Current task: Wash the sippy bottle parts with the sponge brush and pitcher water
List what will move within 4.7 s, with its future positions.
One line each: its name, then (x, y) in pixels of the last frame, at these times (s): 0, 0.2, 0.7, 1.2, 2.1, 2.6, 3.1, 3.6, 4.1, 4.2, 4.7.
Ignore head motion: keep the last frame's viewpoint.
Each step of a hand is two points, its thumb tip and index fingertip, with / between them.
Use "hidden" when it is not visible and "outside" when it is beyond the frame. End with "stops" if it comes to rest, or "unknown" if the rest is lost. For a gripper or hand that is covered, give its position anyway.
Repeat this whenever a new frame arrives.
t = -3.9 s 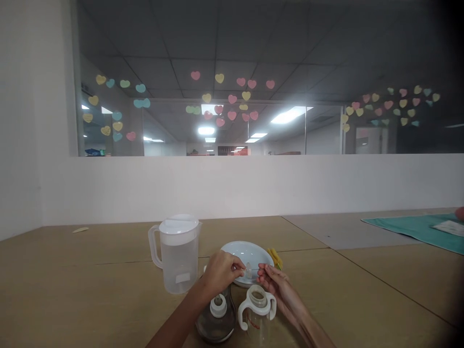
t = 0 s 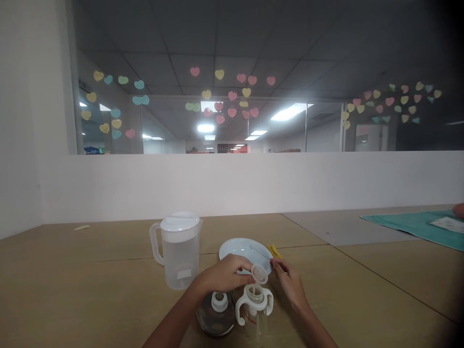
clear sippy bottle with white handles: (254, 311) (254, 311) (254, 311) (254, 311) (254, 311) (253, 309) (250, 301) stops
white screw collar ring: (220, 303) (220, 303) (221, 303) (256, 258) (272, 266) (282, 262) (274, 267) (260, 268) (258, 271) (258, 271) (261, 268)
clear silicone nipple: (219, 296) (219, 296) hidden hidden hidden (283, 251) (275, 256) (264, 261) (260, 264) (260, 264) (262, 260)
clear straw with disc and white weight: (259, 276) (259, 288) (258, 291) (258, 291) (256, 291) (255, 291) (251, 280) hidden hidden hidden hidden
thin wire straw brush: (260, 252) (260, 251) (249, 264) hidden hidden (255, 264) stops
left hand: (260, 278)/(266, 282) (253, 278)/(260, 281) (223, 290)/(221, 282) (246, 253)/(253, 252) (255, 282)/(267, 272) (261, 290)/(264, 283) (252, 272)/(253, 274) (250, 274)/(250, 277) (251, 279)/(247, 281) (250, 277)/(247, 281) (257, 295)/(254, 281)

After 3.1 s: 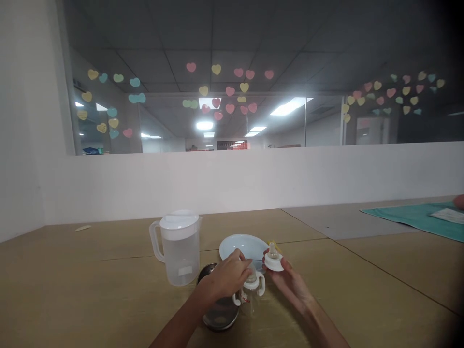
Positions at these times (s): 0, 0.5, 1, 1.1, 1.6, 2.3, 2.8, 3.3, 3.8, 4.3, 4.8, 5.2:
white screw collar ring: (273, 262) (260, 263) (257, 266) (257, 266) (260, 263) (261, 263) (257, 265) (254, 269) (252, 271) stops
clear silicone nipple: (274, 251) (263, 256) (260, 259) (260, 259) (262, 255) (263, 256) (258, 258) (255, 261) (252, 265) stops
left hand: (252, 268)/(253, 269) (250, 270)/(250, 273) (251, 274)/(247, 276) (250, 272)/(247, 276) (257, 289)/(254, 276) (255, 278)/(251, 267) (254, 279)/(252, 267) (256, 297)/(258, 263) (254, 299)/(254, 269) (253, 296)/(250, 262) (253, 299)/(251, 260) (249, 295)/(252, 260)
right hand: (281, 255)/(268, 250) (263, 263)/(258, 253) (259, 267)/(256, 256) (258, 267)/(256, 256) (264, 263)/(257, 252) (263, 264)/(257, 253) (259, 268)/(254, 254) (255, 269)/(250, 259) (253, 271)/(249, 264) (257, 280)/(252, 278) (261, 274)/(257, 256) (251, 275)/(251, 267)

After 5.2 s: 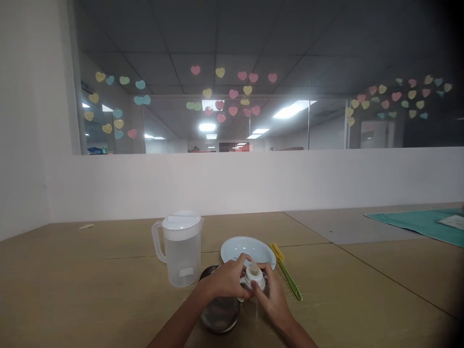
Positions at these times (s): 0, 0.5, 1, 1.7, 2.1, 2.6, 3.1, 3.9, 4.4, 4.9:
clear dome bottle cap: hidden hidden hidden (230, 231) (251, 264) (250, 265) (249, 265) (256, 266) (280, 262) (266, 270)
right hand: (253, 278)/(253, 270) (251, 277)/(255, 269) (248, 279)/(251, 269) (248, 279)/(251, 267) (248, 278)/(258, 251) (248, 277)/(253, 254) (247, 276)/(252, 255) (258, 269)/(258, 256) (272, 270)/(280, 257) (266, 266)/(259, 259)

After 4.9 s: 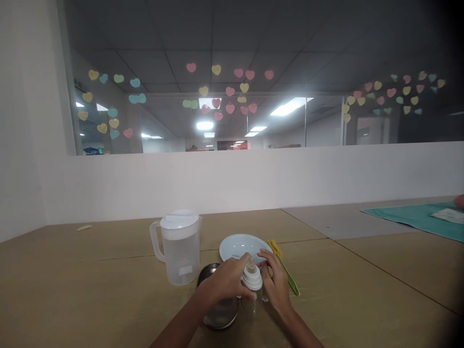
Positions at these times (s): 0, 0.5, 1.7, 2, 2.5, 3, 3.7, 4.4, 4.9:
white screw collar ring: (252, 274) (250, 274) (248, 275) (252, 277) (286, 260) (294, 254) (269, 255) (270, 253) (271, 264)
clear silicone nipple: (251, 267) (250, 266) (247, 266) (254, 269) (286, 269) (303, 259) (276, 255) (273, 258) (276, 280)
left hand: (255, 303)/(252, 269) (254, 302)/(251, 268) (250, 305)/(247, 251) (251, 307)/(247, 248) (251, 306)/(247, 250) (255, 305)/(247, 249) (254, 303)/(248, 250) (263, 287)/(246, 236) (287, 295)/(276, 259)
right hand: (264, 262)/(257, 255) (262, 260)/(252, 253) (260, 272)/(264, 247) (249, 282)/(246, 262) (273, 255)/(292, 252) (283, 247)/(299, 248) (263, 255)/(267, 246) (266, 256)/(269, 243) (269, 275)/(275, 258)

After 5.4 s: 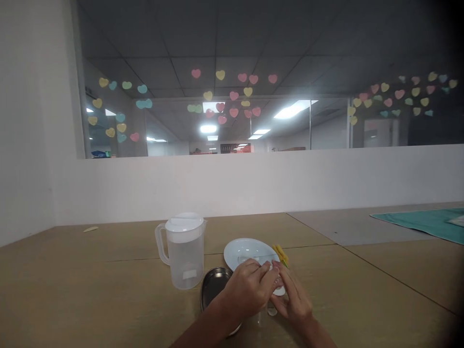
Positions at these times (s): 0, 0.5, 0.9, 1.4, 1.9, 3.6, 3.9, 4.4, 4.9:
translucent pitcher with white lid: (186, 251) (186, 251) (186, 251) (186, 251) (186, 251) (189, 248) (193, 248) (200, 244) (209, 242)
white screw collar ring: (278, 286) (277, 289) (276, 288) (292, 259) (273, 265) hidden hidden hidden (259, 270)
clear silicone nipple: (278, 280) (276, 284) (276, 282) (238, 245) hidden (245, 263) stops
left hand: (279, 281)/(277, 270) (272, 273)/(280, 277) (271, 266)/(275, 274) (248, 241)/(248, 244) (231, 246)/(233, 236) (177, 216)/(172, 217) (192, 219)/(179, 212) (225, 260)/(211, 214) (231, 265)/(221, 216)
right hand: (268, 289)/(275, 268) (267, 288)/(272, 268) (265, 288)/(272, 271) (284, 256)/(296, 250) (269, 260)/(274, 257) (254, 290)/(249, 276) (255, 288)/(250, 276) (255, 288)/(251, 273) (283, 263)/(280, 260)

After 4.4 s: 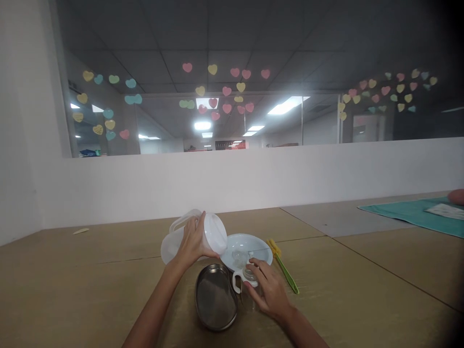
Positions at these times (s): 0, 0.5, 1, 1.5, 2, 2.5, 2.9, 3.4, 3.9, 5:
translucent pitcher with white lid: (194, 241) (203, 238) (203, 238) (209, 239) (211, 242) (210, 242) (210, 241) (194, 241) (184, 246) (180, 251)
left hand: (219, 255)/(205, 211) (225, 260)/(215, 213) (224, 258)/(212, 212) (222, 256)/(210, 208) (230, 273)/(221, 212) (231, 272)/(222, 213) (230, 270)/(220, 213) (197, 215)/(171, 204) (187, 216)/(160, 211) (219, 230)/(211, 213)
right hand: (249, 281)/(245, 267) (276, 255)/(272, 253) (307, 262)/(303, 259) (304, 262)/(300, 257) (301, 261)/(297, 257) (301, 262)/(296, 258) (301, 262)/(296, 258) (301, 261)/(296, 258) (300, 261)/(295, 258) (284, 267)/(284, 274)

